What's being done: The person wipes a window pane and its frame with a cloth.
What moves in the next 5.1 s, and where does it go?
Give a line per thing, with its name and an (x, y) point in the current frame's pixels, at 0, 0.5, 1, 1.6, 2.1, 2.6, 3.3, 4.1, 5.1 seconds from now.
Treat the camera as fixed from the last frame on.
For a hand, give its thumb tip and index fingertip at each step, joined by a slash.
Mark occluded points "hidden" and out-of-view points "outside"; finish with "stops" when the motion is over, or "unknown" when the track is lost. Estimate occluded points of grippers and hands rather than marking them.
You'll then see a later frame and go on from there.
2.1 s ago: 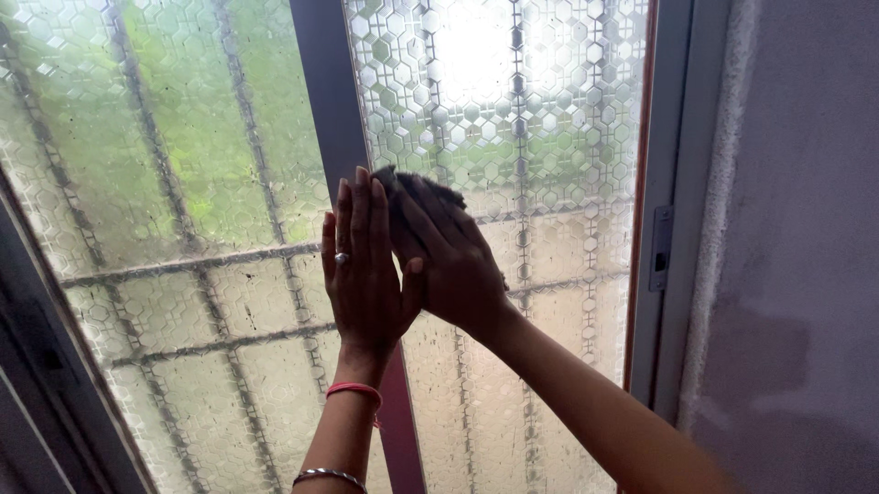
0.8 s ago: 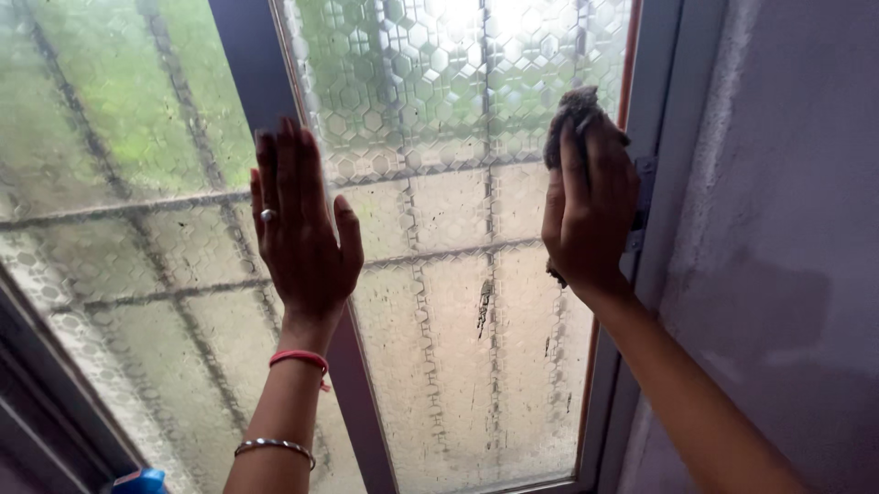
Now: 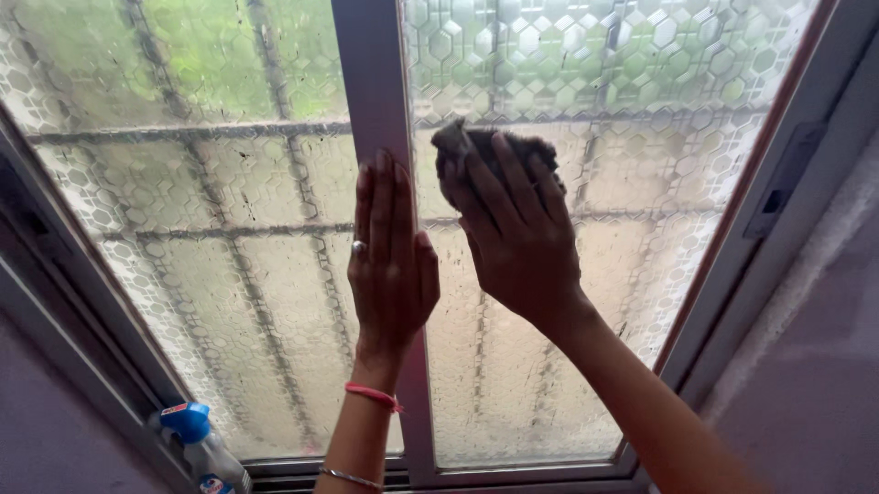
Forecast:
grey-brown cleaning cloth: (494, 162) (488, 194) (649, 272) (558, 252) (471, 344) (497, 325) (588, 345) (476, 335) (589, 360)
left hand: (410, 229)/(395, 171) (415, 284)/(395, 236) (429, 308)/(403, 266) (435, 352)/(411, 308) (459, 364)/(428, 314) (483, 362)/(446, 316) (466, 358)/(440, 319) (448, 379)/(424, 332) (441, 378)/(391, 349)
right hand: (467, 212)/(452, 167) (479, 227)/(469, 194) (631, 285)/(667, 254) (525, 291)/(551, 250) (442, 379)/(448, 344) (481, 361)/(480, 330) (574, 355)/(605, 332) (448, 363)/(464, 338) (570, 368)/(580, 346)

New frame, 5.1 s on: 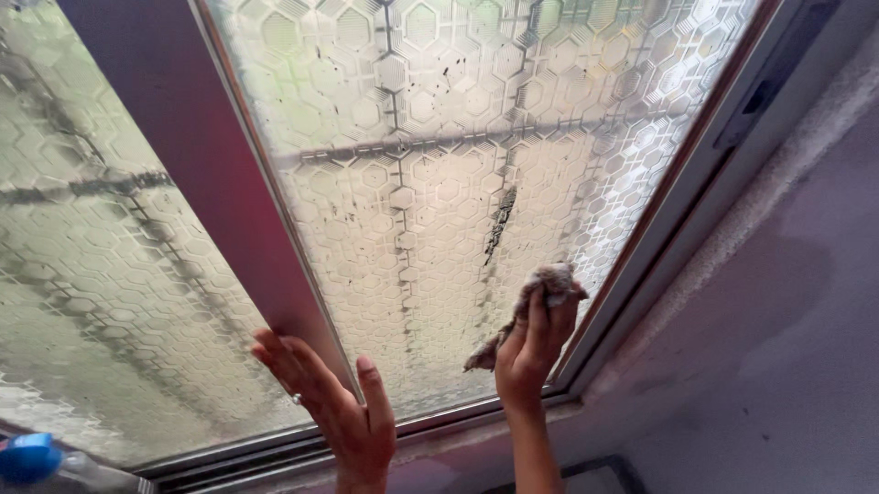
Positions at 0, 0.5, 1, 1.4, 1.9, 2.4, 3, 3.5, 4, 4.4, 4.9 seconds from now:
grey-brown cleaning cloth: (538, 302) (560, 310) (460, 320) (392, 333) (393, 345) (416, 341) (503, 315) (520, 315) (510, 332) (465, 328) (422, 330)
left hand: (363, 357)/(285, 336) (351, 369)/(281, 349) (305, 388)/(284, 348) (325, 378)/(286, 342) (374, 403)/(373, 356) (400, 376)/(387, 330) (505, 354)/(498, 315) (528, 352)/(520, 311) (486, 358)/(484, 331) (441, 373)/(442, 352) (407, 371)/(408, 338)
right hand: (517, 312)/(528, 288) (545, 316)/(567, 291) (427, 353)/(451, 309) (363, 372)/(373, 331) (365, 386)/(379, 345) (387, 377)/(393, 337) (479, 345)/(485, 321) (492, 343)/(501, 316) (494, 343)/(506, 337) (461, 363)/(471, 333) (434, 353)/(423, 342)

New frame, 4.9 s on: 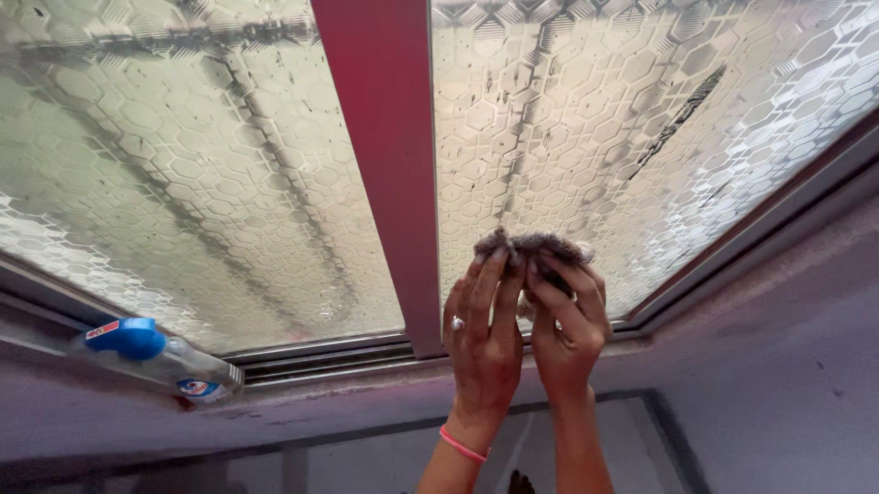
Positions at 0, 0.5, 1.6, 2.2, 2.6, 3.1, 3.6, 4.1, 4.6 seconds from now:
grey-brown cleaning cloth: (530, 255) (497, 273) (664, 244) (677, 256) (555, 265) (493, 280) (494, 285) (625, 257) (680, 264)
left hand: (509, 298)/(517, 262) (485, 306)/(482, 280) (654, 282)/(653, 253) (660, 296)/(663, 266) (547, 303)/(539, 275) (477, 309)/(473, 287) (496, 313)/(476, 290) (616, 296)/(609, 268) (670, 299)/(669, 276)
right hand: (539, 281)/(532, 268) (520, 294)/(509, 284) (673, 277)/(672, 254) (678, 278)/(687, 261) (565, 290)/(569, 274) (497, 301)/(494, 291) (509, 309)/(504, 296) (640, 287)/(641, 267) (684, 287)/(689, 273)

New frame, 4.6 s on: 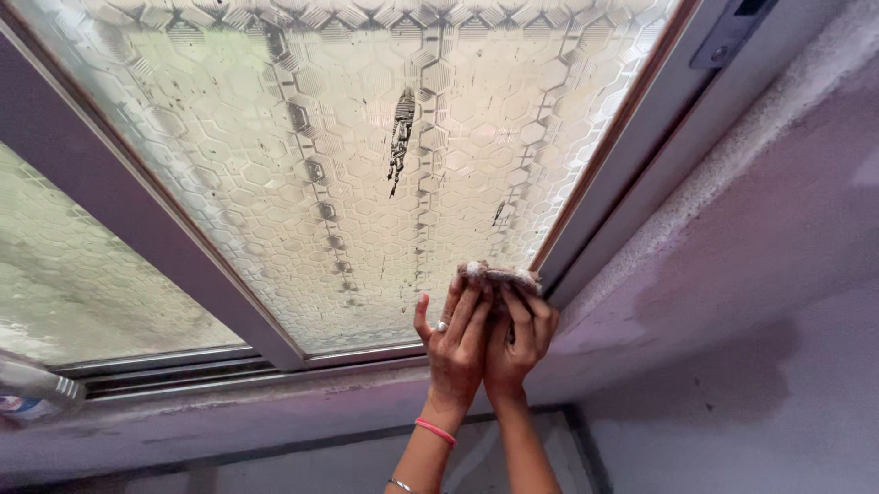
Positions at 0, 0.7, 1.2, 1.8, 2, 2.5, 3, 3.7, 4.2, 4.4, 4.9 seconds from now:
grey-brown cleaning cloth: (499, 279) (402, 288) (297, 294) (305, 306) (300, 296) (412, 287) (478, 307) (304, 350) (253, 324) (211, 299) (237, 340)
left hand: (488, 313)/(487, 289) (356, 320)/(354, 291) (262, 318)/(250, 283) (238, 330)/(224, 293) (250, 326)/(233, 290) (339, 310)/(319, 271) (331, 323)/(315, 278) (206, 355)/(175, 319) (187, 330)/(179, 301) (181, 327)/(174, 298) (191, 340)/(191, 301)
right hand: (504, 301)/(503, 287) (395, 311)/(400, 288) (275, 326)/(281, 300) (284, 326)/(293, 310) (284, 319)/(290, 304) (405, 306)/(404, 291) (470, 310)/(487, 301) (311, 368)/(302, 346) (267, 339)/(254, 319) (236, 323)/(205, 297) (229, 351)/(221, 344)

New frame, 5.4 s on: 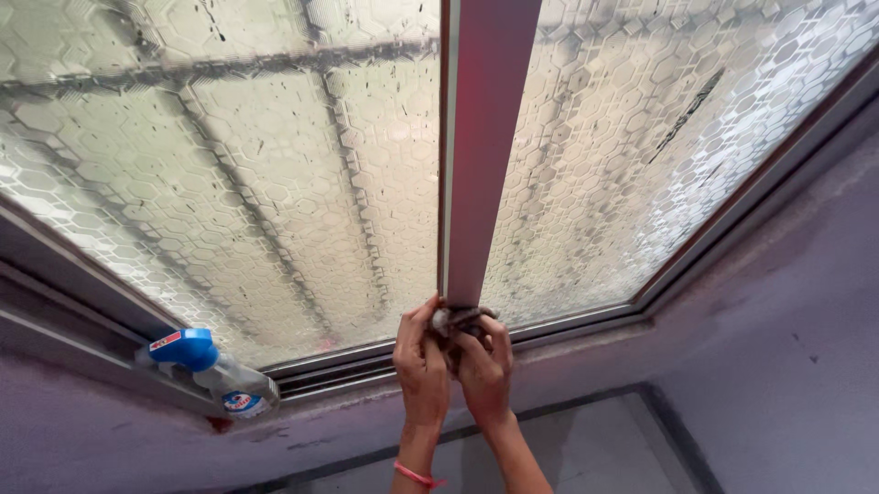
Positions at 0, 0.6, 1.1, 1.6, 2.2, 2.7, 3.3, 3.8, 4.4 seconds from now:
grey-brown cleaning cloth: (459, 327) (460, 252) (466, 230) (463, 294) (469, 221) (479, 180) outside outside hidden
left hand: (425, 333)/(437, 294) (425, 285)/(431, 255) (433, 284)/(433, 248) (421, 313)/(438, 269) (442, 296)/(431, 242) (469, 245)/(430, 179) (482, 28)/outside (519, 14)/outside unknown
right hand: (457, 339)/(453, 327) (479, 268)/(462, 251) (478, 251)/(470, 230) (467, 314)/(464, 301) (483, 250)/(472, 223) (488, 220)/(484, 176) outside outside unknown

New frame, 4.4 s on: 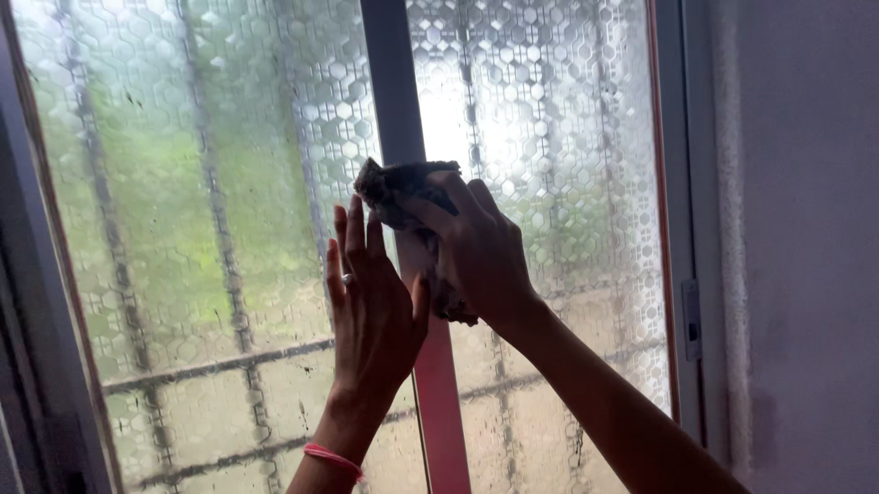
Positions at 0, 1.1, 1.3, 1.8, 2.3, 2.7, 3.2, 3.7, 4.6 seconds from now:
grey-brown cleaning cloth: (404, 199) (406, 131) (400, 100) outside outside outside outside outside outside
left hand: (424, 271)/(371, 224) (394, 170)/(383, 128) (376, 128)/(372, 84) outside outside outside outside outside outside
right hand: (431, 225)/(407, 194) (417, 166)/(410, 143) (409, 124)/(395, 99) outside outside outside outside outside outside

